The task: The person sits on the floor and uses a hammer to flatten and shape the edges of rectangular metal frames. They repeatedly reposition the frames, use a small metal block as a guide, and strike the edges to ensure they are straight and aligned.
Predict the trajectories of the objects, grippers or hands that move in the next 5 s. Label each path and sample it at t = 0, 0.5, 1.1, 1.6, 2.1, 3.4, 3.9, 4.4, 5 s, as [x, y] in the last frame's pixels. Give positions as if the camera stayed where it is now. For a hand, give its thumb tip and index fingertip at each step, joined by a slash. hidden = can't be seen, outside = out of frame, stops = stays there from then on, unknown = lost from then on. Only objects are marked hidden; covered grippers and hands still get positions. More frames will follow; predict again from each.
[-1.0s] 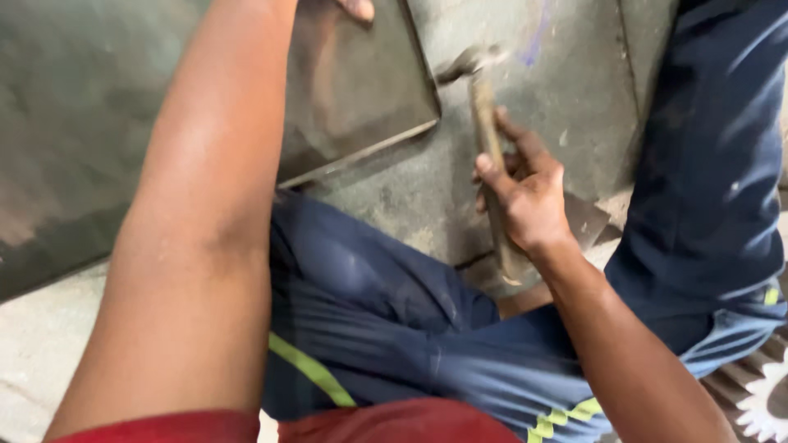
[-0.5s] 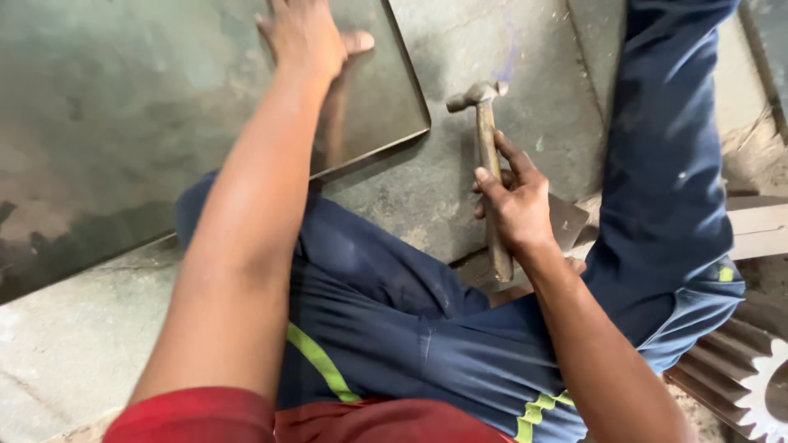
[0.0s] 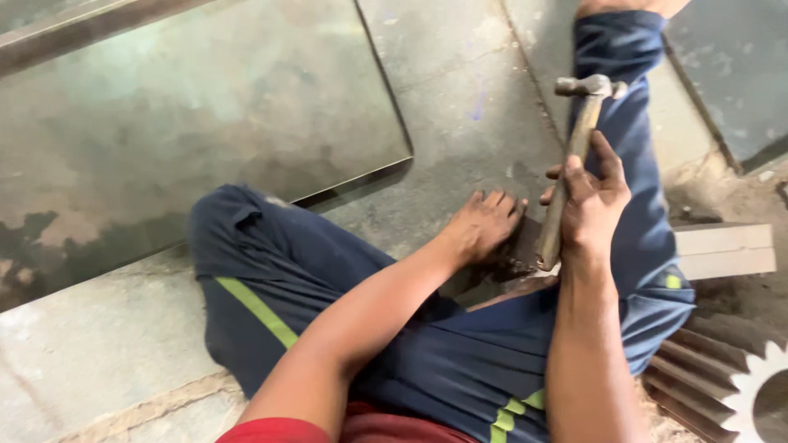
ball-peen hammer with wooden handle: [573, 160] [547, 183] [505, 183] [498, 186] [527, 165] [412, 118] [393, 68] [378, 52] [338, 51]
small rectangular metal block: [522, 241] [365, 171] [387, 158] [383, 160] [464, 190] [469, 234] stops
left hand: [498, 245]/[523, 200] [374, 195]/[360, 181] [384, 174]/[367, 164] [386, 171]/[369, 161] [466, 205]/[441, 194] [348, 140]/[323, 44] [343, 116]/[320, 17] [344, 113]/[324, 15] [324, 87]/[284, 47]
right hand: [570, 161]/[588, 135] [547, 168]/[547, 151] [494, 172]/[498, 154] [486, 175]/[486, 159] [529, 154]/[532, 135] [408, 113]/[418, 90] [390, 66]/[399, 44] [376, 62]/[388, 32] [339, 85]/[322, 47]

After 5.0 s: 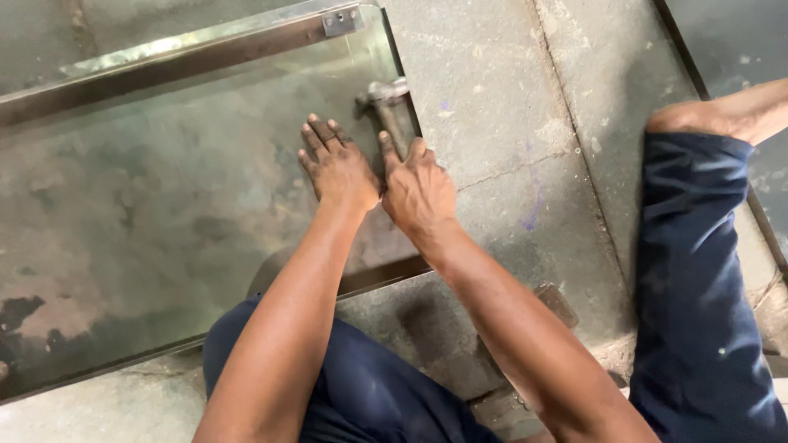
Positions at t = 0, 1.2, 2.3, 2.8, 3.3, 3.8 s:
ball-peen hammer with wooden handle: [400, 145] [473, 92] [537, 340] [509, 348] stops
rectangular sheet-metal frame with folded edges: [185, 203] [185, 203] [130, 227] outside outside [72, 431]
left hand: [367, 164]/[327, 116] [419, 195]/[337, 112] [403, 294]/[379, 272] [312, 113]/[255, 115] unknown
right hand: [392, 177]/[379, 133] [478, 81]/[471, 59] [540, 316]/[528, 289] [553, 329]/[564, 306] [476, 368]/[626, 225] unknown

